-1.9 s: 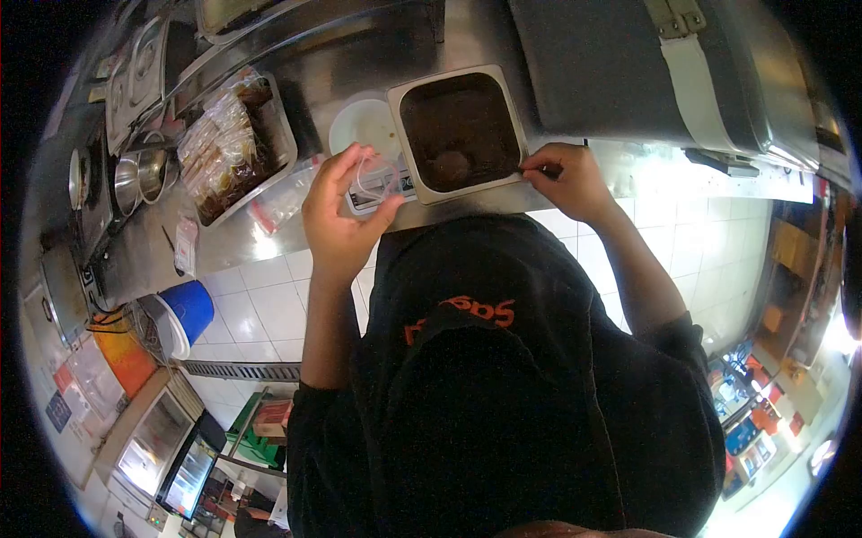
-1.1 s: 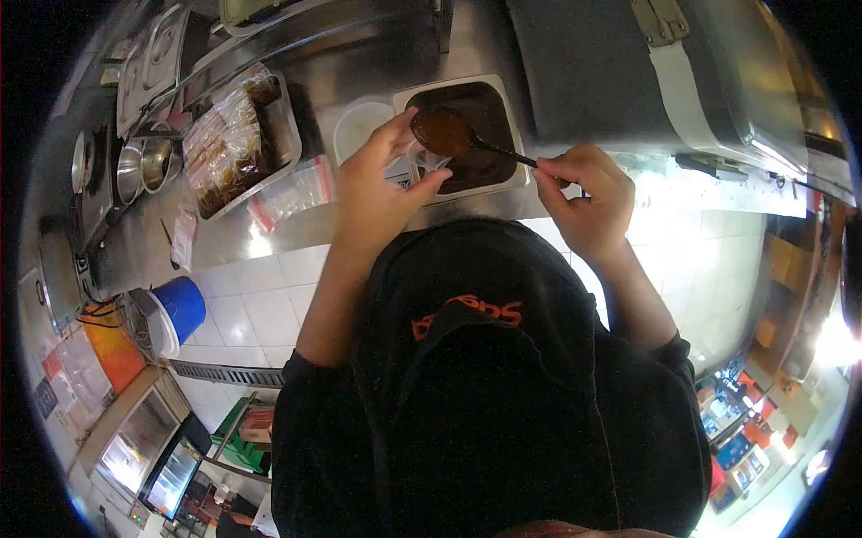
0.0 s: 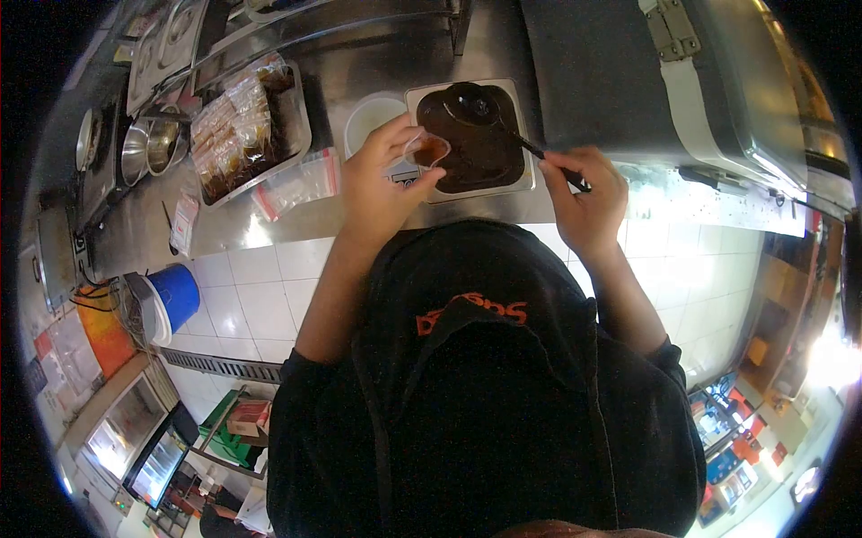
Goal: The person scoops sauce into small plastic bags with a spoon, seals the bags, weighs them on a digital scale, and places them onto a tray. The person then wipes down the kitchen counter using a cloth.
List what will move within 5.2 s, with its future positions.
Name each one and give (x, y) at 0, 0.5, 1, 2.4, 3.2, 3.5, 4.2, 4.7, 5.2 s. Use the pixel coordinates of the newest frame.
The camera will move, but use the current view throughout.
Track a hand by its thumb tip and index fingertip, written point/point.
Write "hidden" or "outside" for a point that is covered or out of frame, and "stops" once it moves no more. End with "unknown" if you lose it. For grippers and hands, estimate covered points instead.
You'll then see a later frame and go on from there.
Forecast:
black long-handled spoon: (520, 140) (487, 170) (492, 167) (496, 136) (514, 144) hidden hidden hidden (411, 176)
small clear zip bag: (427, 151) (389, 161) (382, 156) (442, 126) (402, 157) (400, 183) hidden hidden (105, 158)
left hand: (441, 173)/(408, 115) (405, 178)/(366, 132) (399, 173)/(359, 124) (454, 156)/(410, 81) (389, 172)/(379, 104) (391, 186)/(349, 105) unknown
right hand: (543, 170)/(546, 164) (510, 180)/(511, 177) (517, 171)/(522, 166) (542, 164)/(555, 160) (538, 168)/(540, 144) (436, 184)/(443, 157) unknown

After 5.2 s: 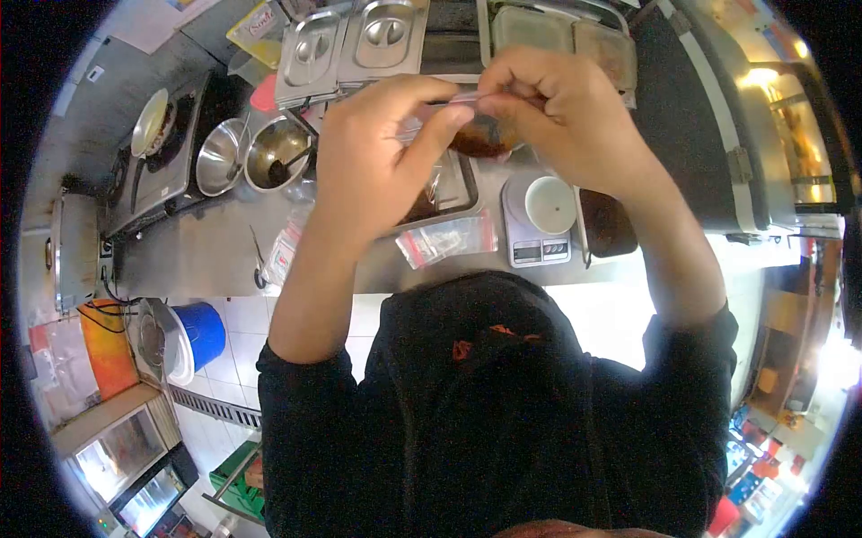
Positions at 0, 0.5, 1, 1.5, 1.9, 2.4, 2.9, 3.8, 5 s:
small clear zip bag: (469, 128) (437, 136) (439, 126) (432, 123) stops
small clear zip bag: hidden hidden hidden hidden hidden (283, 249) (278, 230) (496, 317) (509, 439)
left hand: (457, 111)/(442, 87) (324, 210)/(316, 200) (429, 259)/(439, 244) (440, 251)/(449, 238) (320, 217)/(315, 211) (310, 210)/(306, 207) (278, 220)/(280, 221) (500, 335)/(486, 328) (513, 467)/(514, 458)
right hand: (494, 107)/(493, 98) (441, 125)/(443, 121) (441, 110)/(443, 103) (490, 258)/(486, 234) (523, 301)/(508, 302) (534, 289)/(527, 291) (489, 266)/(485, 261) (492, 326)/(502, 316) (522, 420)/(521, 404)

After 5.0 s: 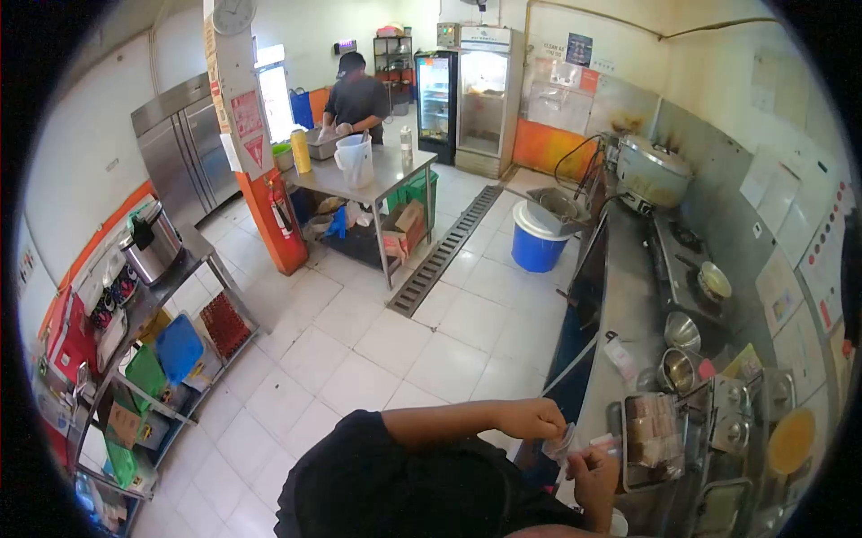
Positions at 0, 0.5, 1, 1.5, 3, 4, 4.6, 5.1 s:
small clear zip bag: (564, 444) (599, 456) (585, 527) (599, 528) outside outside outside outside
left hand: (553, 438)/(542, 443) (593, 464)/(618, 438) (569, 528)/(581, 522) (590, 534)/(602, 520) outside/(611, 536) outside outside outside
right hand: (569, 457)/(571, 462) (588, 474)/(586, 472) outside outside outside outside outside outside

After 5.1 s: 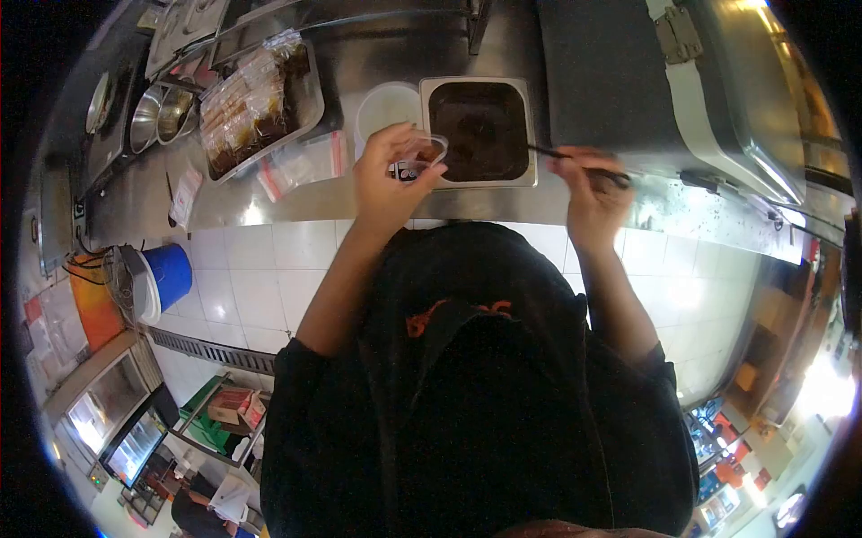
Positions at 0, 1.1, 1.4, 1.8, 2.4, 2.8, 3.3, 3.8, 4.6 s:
black long-handled spoon: (541, 151) (503, 167) (514, 147) (534, 149) (530, 131) (518, 113) stops
small clear zip bag: (422, 155) (387, 164) (394, 161) (433, 139) (436, 135) (397, 160) (339, 152) (236, 126) (235, 120)
left hand: (441, 168)/(412, 126) (406, 174)/(376, 139) (416, 174)/(383, 135) (455, 156)/(412, 101) (457, 156)/(418, 102) (393, 170)/(387, 113) (365, 153)/(350, 83) (215, 136)/(221, 123) (231, 126)/(234, 125)
right hand: (565, 164)/(571, 161) (519, 163)/(522, 157) (559, 151)/(563, 146) (585, 184)/(601, 185) (585, 158)/(598, 150) (545, 152)/(576, 116) (351, 134)/(357, 123) (248, 112)/(246, 105) (234, 121)/(234, 114)

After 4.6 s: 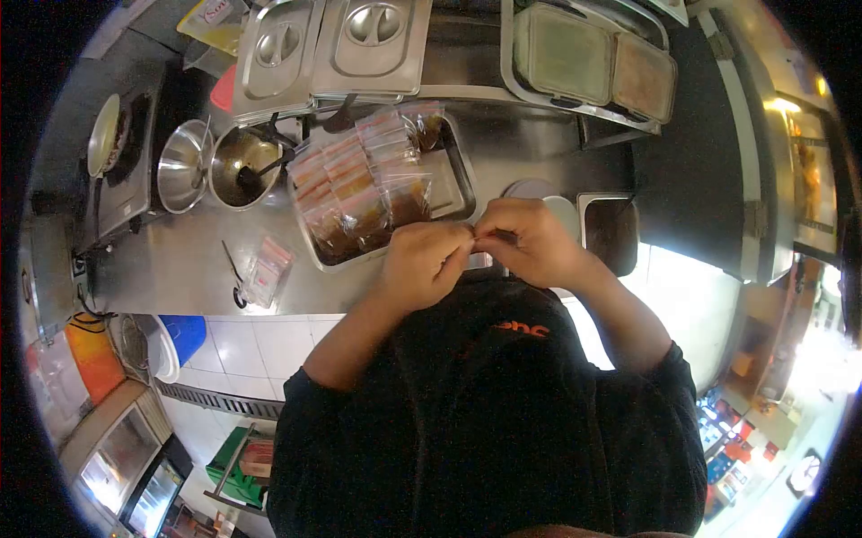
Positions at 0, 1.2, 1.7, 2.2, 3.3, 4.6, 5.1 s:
small clear zip bag: (475, 242) (427, 132) stops
small clear zip bag: hidden hidden hidden (451, 246) (477, 245) (552, 302) (627, 311)
left hand: (467, 246)/(466, 244) (463, 258)/(470, 238) (463, 259)/(462, 255) (462, 259)/(462, 252) (454, 215)/(459, 216) (549, 313)/(534, 311) (615, 321)/(611, 325)
right hand: (483, 246)/(485, 239) (488, 161)/(488, 141) (544, 224)/(551, 218) (545, 251)/(557, 251) (496, 265)/(485, 245) (554, 318)/(557, 319) (628, 323)/(631, 318)

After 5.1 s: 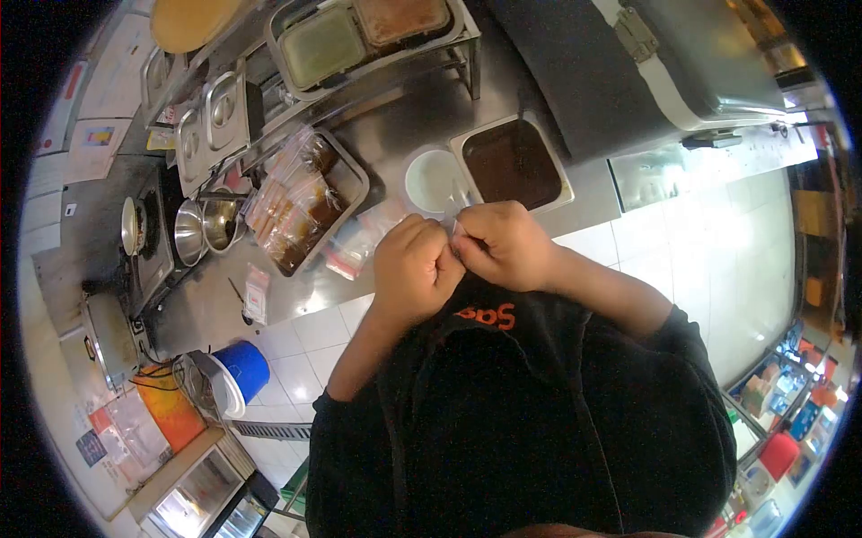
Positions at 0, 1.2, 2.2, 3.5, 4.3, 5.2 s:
black long-handled spoon: (520, 124) (520, 124) (520, 131) (534, 190) (552, 183) (545, 171)
small clear zip bag: (454, 231) (505, 198) (472, 223) (462, 212) (473, 204) (502, 184)
left hand: (448, 248)/(434, 252) (533, 248)/(446, 156) (484, 230)/(460, 223) (477, 224)/(446, 186) (490, 209)/(456, 175) (518, 192)/(475, 148)
right hand: (455, 245)/(469, 238) (524, 203)/(523, 215) (524, 146)/(522, 144) (554, 185)/(552, 180) (571, 185)/(571, 180) (578, 170)/(583, 168)

